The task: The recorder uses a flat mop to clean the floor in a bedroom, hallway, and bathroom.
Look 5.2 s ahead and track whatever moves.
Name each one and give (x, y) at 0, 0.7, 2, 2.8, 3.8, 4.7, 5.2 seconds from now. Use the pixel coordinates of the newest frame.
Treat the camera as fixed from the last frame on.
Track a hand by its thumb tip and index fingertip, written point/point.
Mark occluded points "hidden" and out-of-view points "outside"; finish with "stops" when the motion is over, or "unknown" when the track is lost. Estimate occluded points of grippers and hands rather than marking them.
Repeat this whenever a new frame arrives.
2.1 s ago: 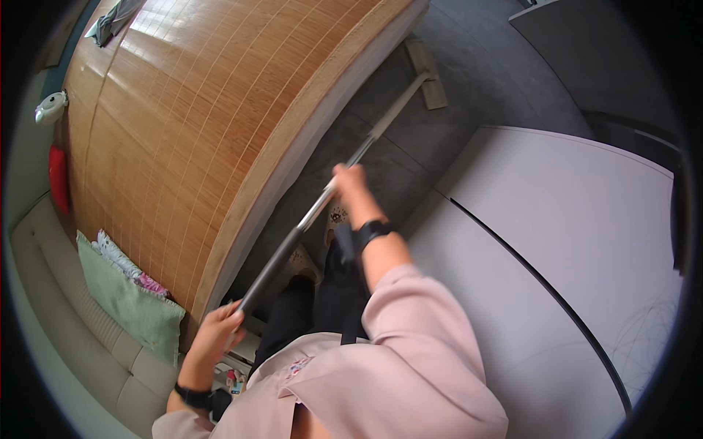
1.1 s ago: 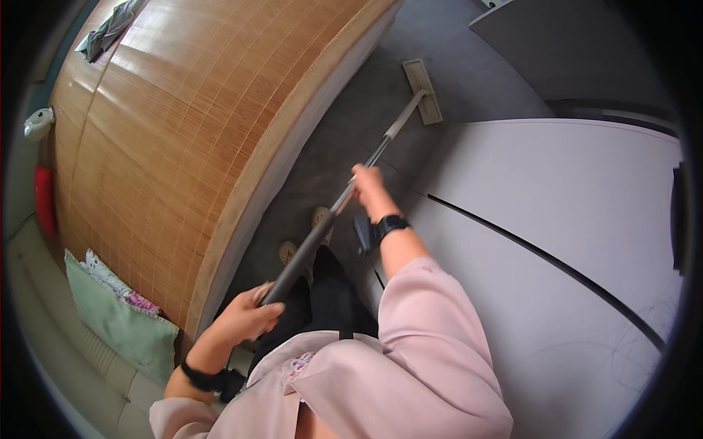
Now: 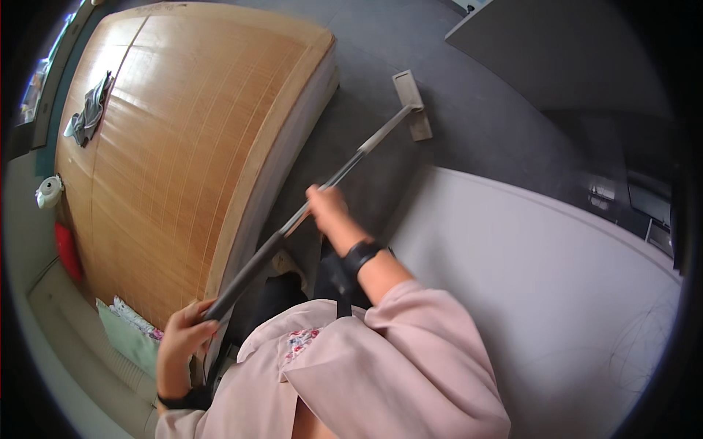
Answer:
flat mop with metal pole and gray grip: (325, 189) (363, 86) outside hidden hidden hidden hidden
left hand: (214, 325)/(218, 307) (232, 157)/(235, 146) unknown
right hand: (312, 192)/(313, 203) (356, 103)/(357, 110) (443, 30)/(447, 35) outside outside outside outside

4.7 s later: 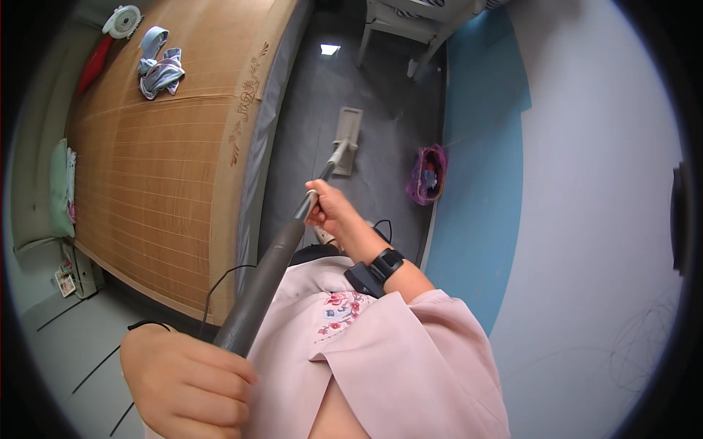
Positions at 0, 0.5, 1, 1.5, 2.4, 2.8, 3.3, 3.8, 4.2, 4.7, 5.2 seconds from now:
flat mop with metal pole and gray grip: (317, 188) (392, 92) (375, 22) (369, 47) (307, 118) (320, 83) (336, 148) (339, 171) (333, 149) (339, 235) (335, 262)
left hand: outside/(232, 425) (357, 131)/(335, 126) (401, 22)/(364, 26) (383, 97)/(366, 92) (320, 304)/(312, 295) (338, 138)/(328, 135) (355, 269)/(374, 269) (367, 291)/(383, 306) (366, 245)/(378, 257) (388, 367)/(404, 380) (405, 388)/(405, 398)
right hand: (310, 183)/(315, 200) (387, 112)/(394, 121) (368, 60)/(374, 68) (365, 71)/(372, 74) (321, 135)/(329, 140) (328, 90)/(333, 94) (338, 176)/(349, 176) (348, 203)/(347, 199) (333, 157)/(334, 159) (341, 268)/(346, 269) (343, 295)/(345, 297)

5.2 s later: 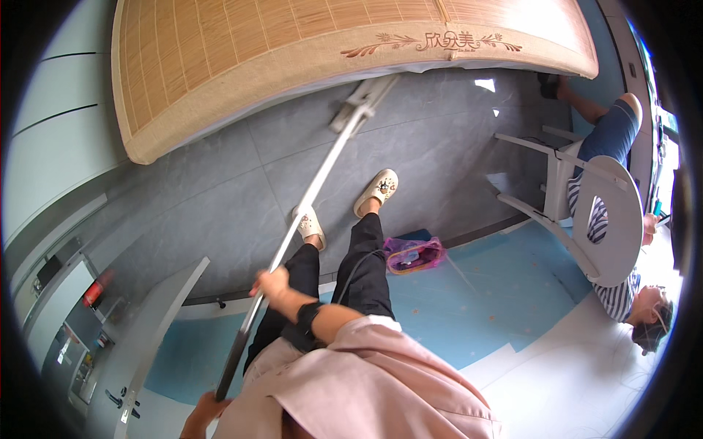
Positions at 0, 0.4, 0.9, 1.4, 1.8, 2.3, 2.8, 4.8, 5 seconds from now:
flat mop with metal pole and gray grip: (286, 241) (362, 203) (313, 258) (438, 259) (456, 284) (409, 322) (348, 339) (199, 312) (207, 301)
left hand: (231, 398)/(224, 404) (260, 347)/(248, 344) (178, 377)/(169, 360) (271, 438)/(245, 390) outside outside unknown
right hand: (259, 273)/(257, 277) (347, 200)/(344, 202) (294, 252)/(291, 256) (413, 217)/(410, 220) (425, 223)/(424, 229) (389, 246)/(387, 252) (314, 244)/(315, 252) (230, 279)/(235, 280) (242, 279)/(246, 278)

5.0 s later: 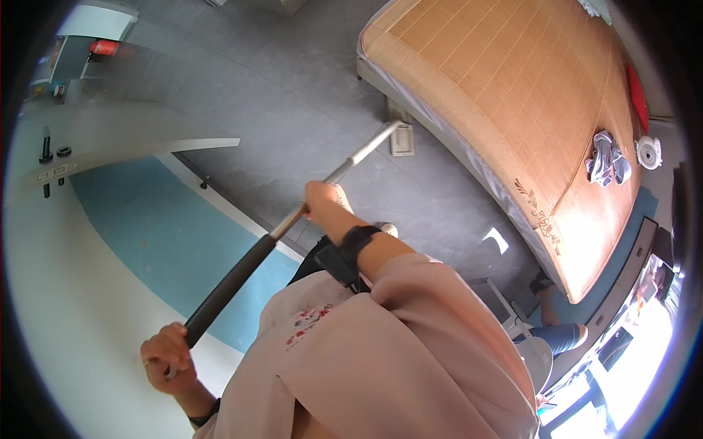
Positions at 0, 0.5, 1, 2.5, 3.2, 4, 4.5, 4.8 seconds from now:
flat mop with metal pole and gray grip: (316, 193) (335, 227) (257, 190) (427, 349) (474, 367) (432, 359) (409, 362) (387, 319)
left hand: (164, 356)/(172, 363) (150, 381)/(146, 387) (92, 347)/(100, 363) outside outside outside outside (441, 429)/(445, 427)
right hand: (302, 198)/(304, 201) (325, 218)/(327, 222) (258, 188)/(262, 190) (415, 327)/(420, 326) (474, 362)/(479, 361) (434, 355)/(437, 355) (414, 363)/(421, 364) (391, 308)/(398, 308)

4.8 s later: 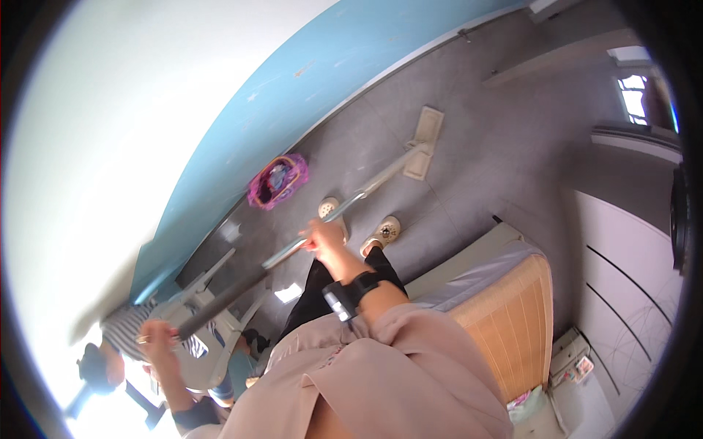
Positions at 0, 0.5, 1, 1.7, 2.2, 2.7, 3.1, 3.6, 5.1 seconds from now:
flat mop with metal pole and gray grip: (317, 228) (314, 166) (372, 104) (477, 132) (458, 104) (476, 204) (382, 279) (522, 192) (645, 162)
left hand: (158, 323)/(161, 328) (107, 283)/(120, 292) unknown
right hand: (310, 221)/(308, 228) (313, 161)/(309, 165) (340, 110)/(331, 125) (442, 137)/(435, 142) (407, 101)/(404, 111) (449, 185)/(445, 190) (350, 269)/(350, 283) (495, 180)/(489, 190) (603, 140)/(602, 148)

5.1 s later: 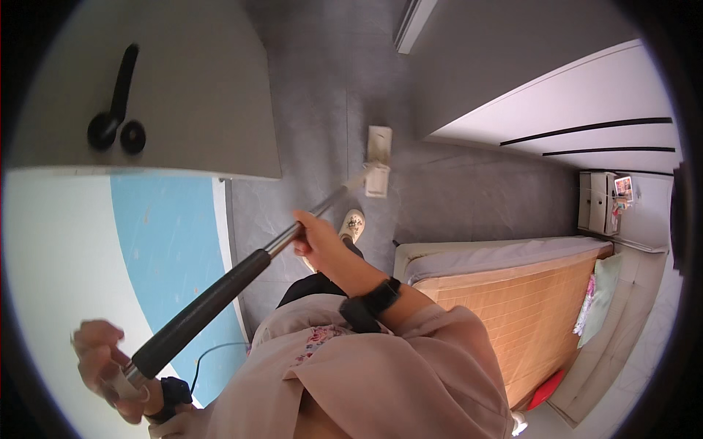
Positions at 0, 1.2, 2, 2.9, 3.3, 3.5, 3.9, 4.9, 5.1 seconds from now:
flat mop with metal pole and gray grip: (306, 221) (417, 115) outside outside outside outside (273, 89) (282, 64) (292, 129)
left hand: (135, 415)/(100, 344) outside outside outside outside outside (112, 269)/(97, 256) (302, 134)/(291, 132) (319, 261)/(307, 258)
right hand: (297, 214)/(302, 227) (379, 145)/(378, 148) (341, 23)/(345, 29) (339, 11)/(343, 14) (348, 9)/(349, 12) (340, 19)/(343, 22) (261, 117)/(266, 121) (285, 84)/(290, 83) (290, 146)/(300, 151)

